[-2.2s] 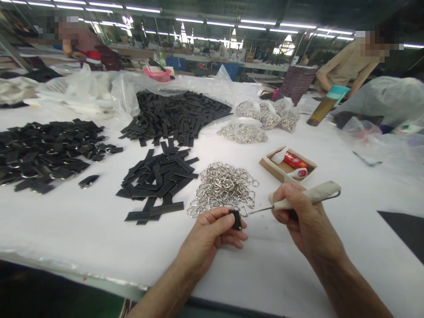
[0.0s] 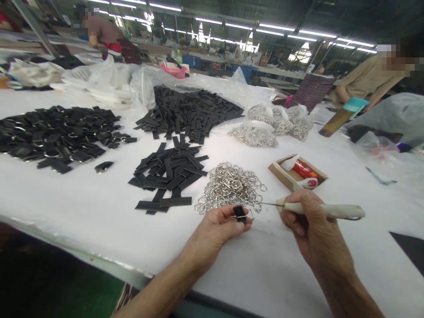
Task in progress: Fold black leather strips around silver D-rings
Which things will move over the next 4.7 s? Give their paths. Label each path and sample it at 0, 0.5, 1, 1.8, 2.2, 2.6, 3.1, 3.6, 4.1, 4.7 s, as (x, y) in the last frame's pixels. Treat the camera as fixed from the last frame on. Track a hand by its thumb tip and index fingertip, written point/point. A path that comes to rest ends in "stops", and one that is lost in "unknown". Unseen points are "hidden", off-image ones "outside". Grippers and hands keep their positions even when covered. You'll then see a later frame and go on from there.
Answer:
awl-like tool with white wrapped handle: (319, 210) (309, 220) (324, 215) (302, 206) (302, 205) (301, 204) (301, 204) (296, 204) (290, 204) (314, 197)
black leather strip with D-ring: (240, 214) (233, 210) (233, 214) (234, 215) (236, 217) (237, 218) (240, 219) (241, 223) (243, 227) (241, 226)
left hand: (248, 225)/(249, 212) (239, 213)/(241, 220) (237, 216)/(240, 223) (240, 219)/(242, 221) (241, 221)/(241, 224) (242, 223)/(245, 227) (245, 225)/(248, 225) (245, 227)/(249, 230) (247, 232)/(251, 239) (245, 231)/(247, 242)
right hand: (302, 192)/(293, 205) (275, 204)/(278, 201) (280, 201)/(282, 208) (263, 201)/(274, 219) (262, 202)/(273, 218) (262, 201)/(272, 218) (263, 203)/(273, 218) (261, 205)/(272, 220) (260, 207)/(269, 220) (275, 194)/(284, 212)

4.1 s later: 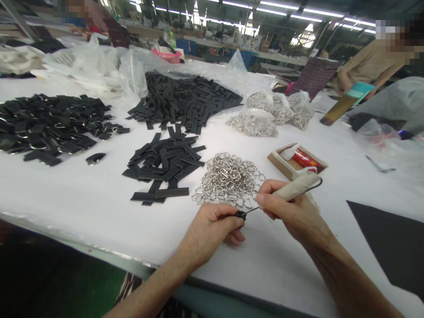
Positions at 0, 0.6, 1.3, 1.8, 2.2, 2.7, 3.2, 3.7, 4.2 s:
awl-like tool with white wrapped handle: (289, 192) (314, 184) (262, 217) (262, 216) (262, 216) (262, 218) (260, 214) (274, 229) (270, 227)
black leather strip with D-ring: (240, 216) (238, 215) (230, 204) (233, 206) (233, 208) (232, 212) (231, 212) (197, 213) hidden
left hand: (244, 221)/(248, 227) (242, 220)/(244, 230) (234, 205)/(235, 214) (237, 208)/(238, 221) (237, 210)/(237, 215) (236, 212)/(237, 219) (235, 216)/(238, 220) (199, 214)/(197, 216) (92, 155)/(86, 156)
right hand: (257, 195)/(266, 209) (273, 182)/(282, 200) (241, 204)/(242, 204) (241, 205)/(245, 206) (240, 208)/(245, 207) (240, 210)/(245, 209) (238, 207)/(244, 207) (245, 216)/(247, 210) (247, 211)/(247, 199)

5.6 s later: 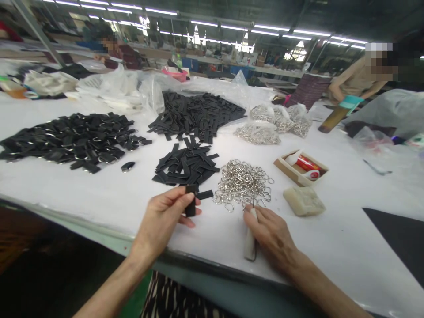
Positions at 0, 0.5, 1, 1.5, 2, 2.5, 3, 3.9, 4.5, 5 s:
awl-like tool with white wrapped handle: (251, 232) (271, 231) (260, 219) (259, 218) (259, 227) (241, 235) (269, 217) (268, 214) (246, 253) (241, 243)
black leather strip: (190, 201) (223, 222) (230, 229) (228, 228) (227, 221) (228, 224) (232, 228) (230, 223) (224, 219) (212, 218)
silver D-ring: (246, 208) (251, 209) (237, 210) (231, 216) (229, 210) (228, 213) (240, 208) (231, 216) (223, 215) hidden
left hand: (197, 195)/(197, 200) (230, 218)/(231, 219) (233, 228)/(241, 230) (230, 226)/(234, 215) (231, 219)/(234, 205) (235, 220)/(239, 213) (235, 227)/(234, 213) (233, 223)/(231, 206) (225, 221)/(223, 210) (216, 219)/(213, 220)
right hand: (254, 216)/(245, 217) (260, 212)/(253, 210) (242, 206)/(244, 212) (242, 210)/(244, 219) (244, 211)/(243, 213) (237, 217)/(230, 222) (251, 204)/(253, 202) (250, 205)/(251, 207) (237, 231)/(233, 241) (224, 225)/(227, 224)

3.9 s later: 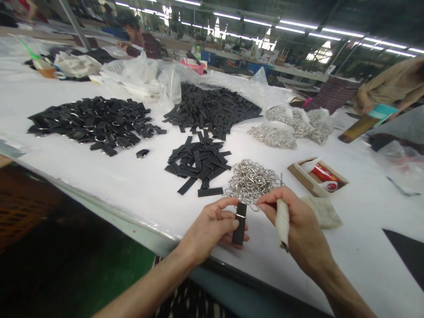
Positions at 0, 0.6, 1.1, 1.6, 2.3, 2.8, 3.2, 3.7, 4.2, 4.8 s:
awl-like tool with white wrapped handle: (282, 220) (255, 256) (250, 245) (245, 236) (242, 244) stops
black leather strip: (239, 223) (234, 218) (222, 216) (218, 219) (215, 224) stops
silver D-ring: (240, 216) (234, 214) hidden hidden hidden (218, 240) (221, 240) hidden hidden hidden
left hand: (243, 223)/(241, 206) (236, 221)/(232, 209) (226, 217)/(222, 217) (223, 224)/(228, 224) (218, 227)/(222, 231) (222, 228)/(225, 228) (226, 231)/(233, 229) (223, 227)/(227, 229) (222, 227)/(226, 235) (223, 227)/(228, 234)
right hand: (262, 208)/(264, 210) (247, 233)/(242, 242) (233, 224)/(237, 224) (224, 224)/(235, 226) (223, 226)/(228, 224) (226, 227)/(231, 227) stops

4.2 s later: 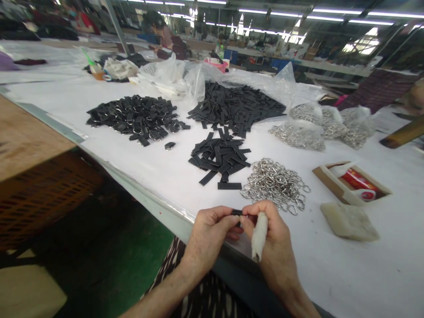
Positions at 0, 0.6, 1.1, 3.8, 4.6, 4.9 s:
awl-like tool with white wrapped handle: (260, 234) (260, 234) (261, 233) outside (383, 224) (339, 209)
black leather strip: (237, 214) (238, 214) (239, 215) hidden (270, 216) (271, 218)
right hand: (244, 215)/(248, 218) (244, 216)/(249, 219) (247, 216)/(251, 218) (389, 209)/(390, 229) (337, 204)/(338, 226) (302, 197)/(313, 221)

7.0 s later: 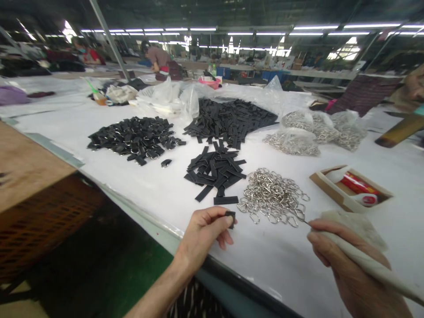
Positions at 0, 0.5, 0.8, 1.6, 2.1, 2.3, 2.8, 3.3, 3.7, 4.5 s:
awl-like tool with white wrapped handle: (358, 258) (371, 262) (288, 252) (274, 242) (280, 254) (272, 259) (278, 265) (272, 270) (280, 264) (276, 247)
black leather strip: (231, 218) (187, 174) (167, 154) stops
black leather strip: (226, 201) (226, 201) (229, 198) (230, 204) (254, 236) (252, 236) (250, 229) (249, 226) stops
silver D-ring: hidden hidden hidden (265, 210) (263, 217) (260, 219) (252, 220) (249, 221) hidden hidden
left hand: (234, 217)/(236, 223) (165, 159)/(155, 148) (222, 199)/(229, 199) (227, 205)/(230, 211) (260, 234)/(264, 232) (260, 236)/(263, 232) (255, 227)/(251, 212) (250, 225)/(248, 219) (254, 226)/(248, 221) (253, 229)/(256, 231)
right hand: (307, 234)/(310, 226) (327, 230)/(335, 222) (279, 227)/(274, 226) (280, 222)/(266, 218) (273, 232)/(269, 224) (270, 234)/(264, 223) (271, 244)/(263, 248) (263, 248)/(254, 252) (264, 234)/(266, 232) (258, 228)/(263, 228)

